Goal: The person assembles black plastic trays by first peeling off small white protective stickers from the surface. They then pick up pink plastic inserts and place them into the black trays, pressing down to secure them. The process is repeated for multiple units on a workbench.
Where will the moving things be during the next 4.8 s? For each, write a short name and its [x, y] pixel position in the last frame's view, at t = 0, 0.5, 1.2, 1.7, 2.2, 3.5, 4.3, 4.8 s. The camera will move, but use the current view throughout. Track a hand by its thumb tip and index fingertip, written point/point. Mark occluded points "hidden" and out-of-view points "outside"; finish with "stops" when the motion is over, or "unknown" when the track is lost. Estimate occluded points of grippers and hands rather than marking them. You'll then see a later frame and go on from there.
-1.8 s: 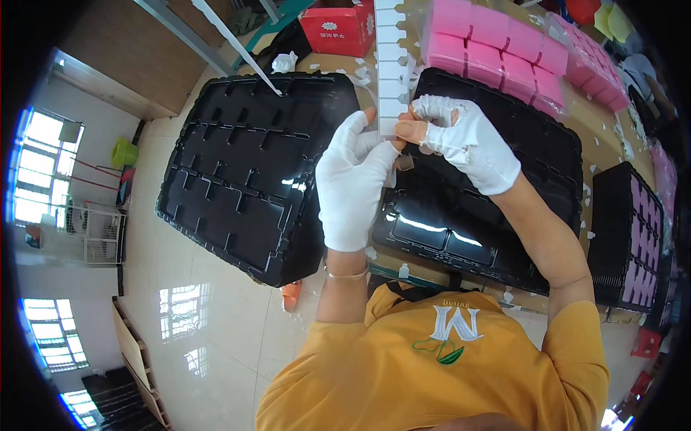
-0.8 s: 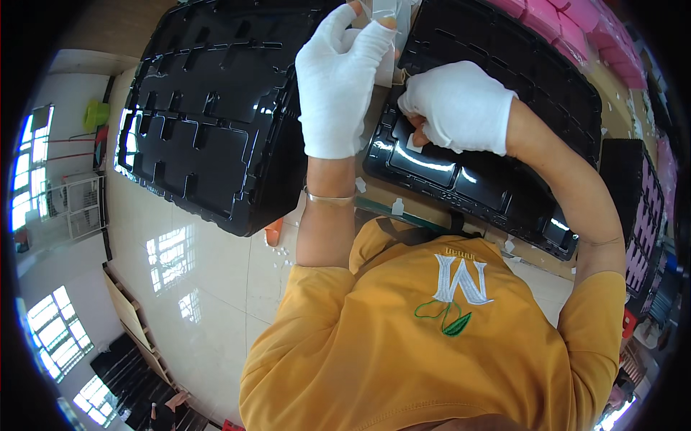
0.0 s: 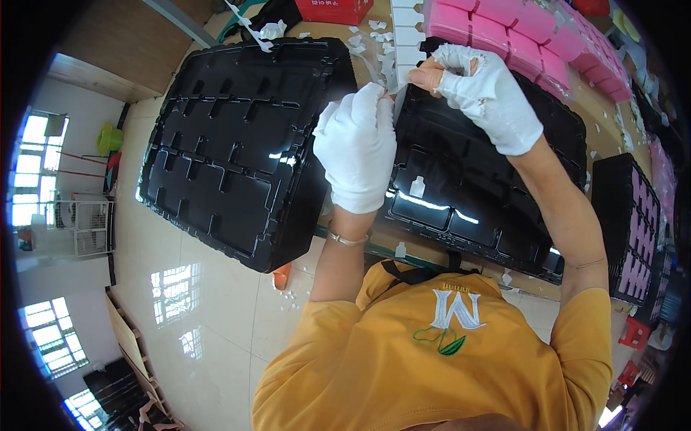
long strip of white stickers: [406, 45] [379, 29] [392, 38] [400, 43] [398, 52] [375, 88] [394, 36] [398, 14]
small white sticker: [406, 75] [447, 72] stops
left hand: [376, 94]/[374, 83] [380, 107]/[377, 96] [395, 110]/[391, 97] [404, 117]/[406, 100] [394, 121]/[396, 104] [360, 102]/[357, 86] [391, 121]/[390, 103] [384, 67]/[382, 60]
right hand: [414, 76]/[413, 73] [452, 74]/[456, 67] [416, 82]/[412, 74] [430, 118]/[404, 98] [455, 119]/[434, 93] [442, 237]/[429, 190] [411, 53]/[402, 45] [405, 54]/[408, 59]

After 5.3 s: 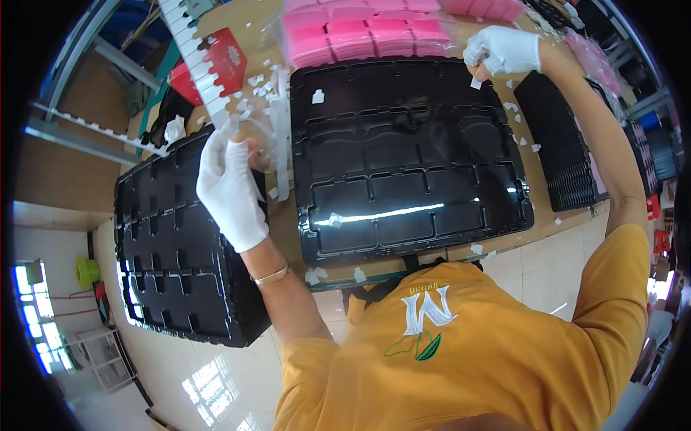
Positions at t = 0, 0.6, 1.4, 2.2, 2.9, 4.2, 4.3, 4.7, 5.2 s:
long strip of white stickers: [199, 62] [203, 73] [231, 71] [215, 16] stops
small white sticker: [317, 97] [317, 97] [317, 97] [317, 97] [317, 97] [305, 102] stops
small white sticker: hidden hidden [232, 110] [495, 190] hidden [497, 191] stops
left hand: [234, 134]/[232, 125] [244, 142]/[247, 137] [234, 144]/[224, 136] [324, 161]/[311, 133] [284, 114]/[302, 98] [291, 104]/[292, 95] stops
right hand: [482, 79]/[483, 73] [417, 60]/[419, 54] [225, 112]/[238, 111] [501, 173]/[498, 167] [506, 198]/[508, 196] [507, 109]/[503, 95] [505, 108]/[502, 95] [499, 111]/[496, 100] [495, 117]/[493, 105]

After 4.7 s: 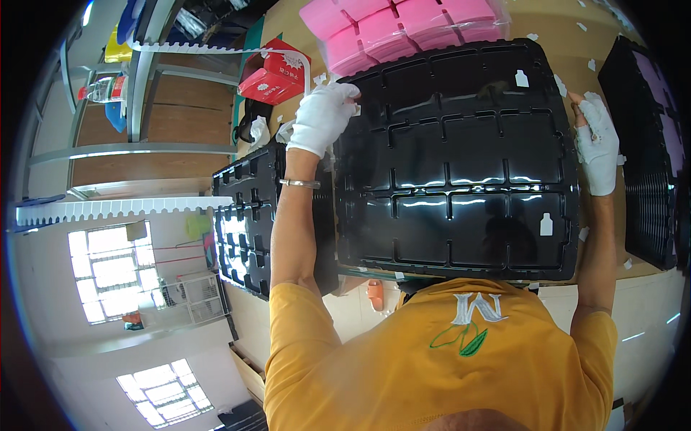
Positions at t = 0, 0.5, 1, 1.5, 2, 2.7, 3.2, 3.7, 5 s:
left hand: [352, 107]/[352, 98] [348, 105]/[349, 97] [341, 117]/[341, 107] [351, 105]/[346, 98] [355, 105]/[353, 97] [339, 111]/[334, 96] [352, 106]/[351, 98] [344, 116]/[343, 107] [357, 101]/[323, 77]
right hand: [578, 110]/[573, 94] [577, 115]/[573, 98] [578, 116]/[574, 99] [578, 118]/[573, 101] [577, 121]/[573, 106] [578, 121]/[573, 105] [576, 123]/[571, 106] [574, 122]/[569, 106] [571, 131]/[568, 118]

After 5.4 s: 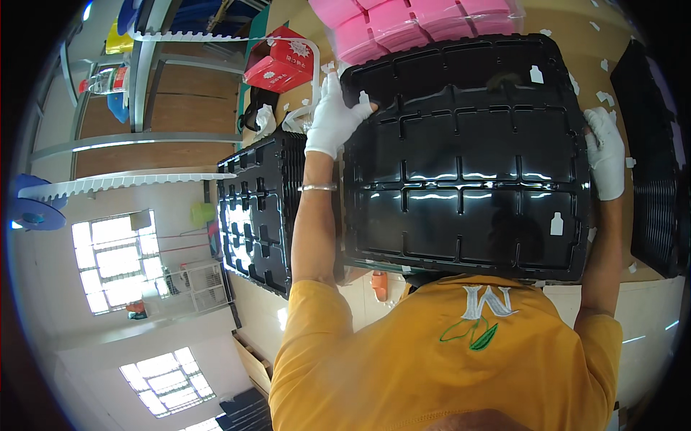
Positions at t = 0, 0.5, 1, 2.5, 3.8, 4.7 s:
left hand: [371, 102]/[330, 70] [353, 97]/[355, 84] [356, 94]/[356, 86] [514, 70]/[512, 58] [515, 58]/[514, 51] [521, 67]/[515, 62]

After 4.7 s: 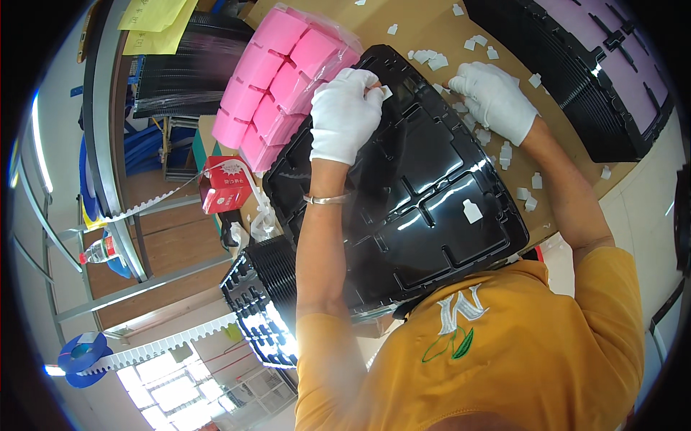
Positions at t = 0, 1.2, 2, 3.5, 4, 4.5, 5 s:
pink insert sheet with cross cutouts: hidden hidden hidden [266, 85] [256, 76] [270, 81] [285, 74]
left hand: [378, 88]/[373, 87] [452, 196]/[461, 183] [456, 210]/[457, 203] [259, 155]/[255, 148] [218, 127]/[230, 123] [231, 137]/[223, 131] [250, 118]/[229, 116]
right hand: [468, 94]/[456, 87] [465, 85]/[450, 69] [462, 81]/[436, 59] [459, 53]/[452, 44] outside outside [311, 21]/outside

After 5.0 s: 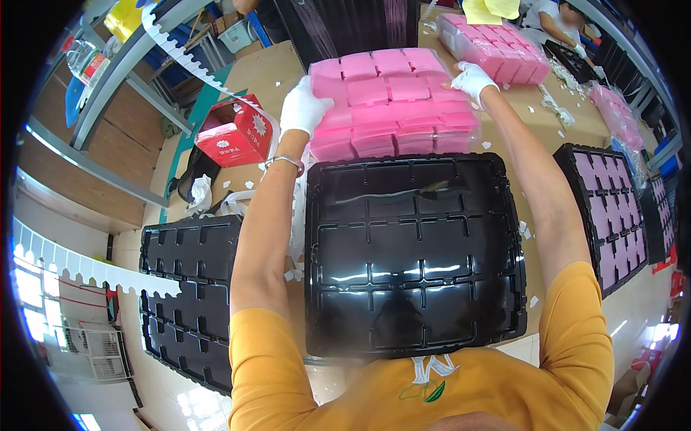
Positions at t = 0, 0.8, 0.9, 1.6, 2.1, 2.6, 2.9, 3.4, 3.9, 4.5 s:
pink insert sheet with cross cutouts: [389, 97] [387, 95] [381, 96] [417, 205] [422, 243] [419, 244] [420, 244] [416, 244] [417, 244] [441, 255]
left hand: [334, 99]/[314, 78] [321, 126]/[325, 121] [325, 127]/[327, 120] [323, 279]/[339, 279] [321, 335]/[336, 327] [318, 335]/[332, 328] [316, 333]/[330, 326] [313, 334]/[326, 327] [318, 333]/[329, 326] [266, 291]/[270, 280]
right hand: [443, 84]/[457, 66] [446, 95]/[436, 61] [448, 93]/[438, 67] [514, 251]/[513, 245] [509, 297]/[505, 294] [509, 300]/[506, 298] [513, 302]/[505, 298] [510, 303]/[503, 300] [510, 298]/[507, 294] [566, 220]/[563, 199]

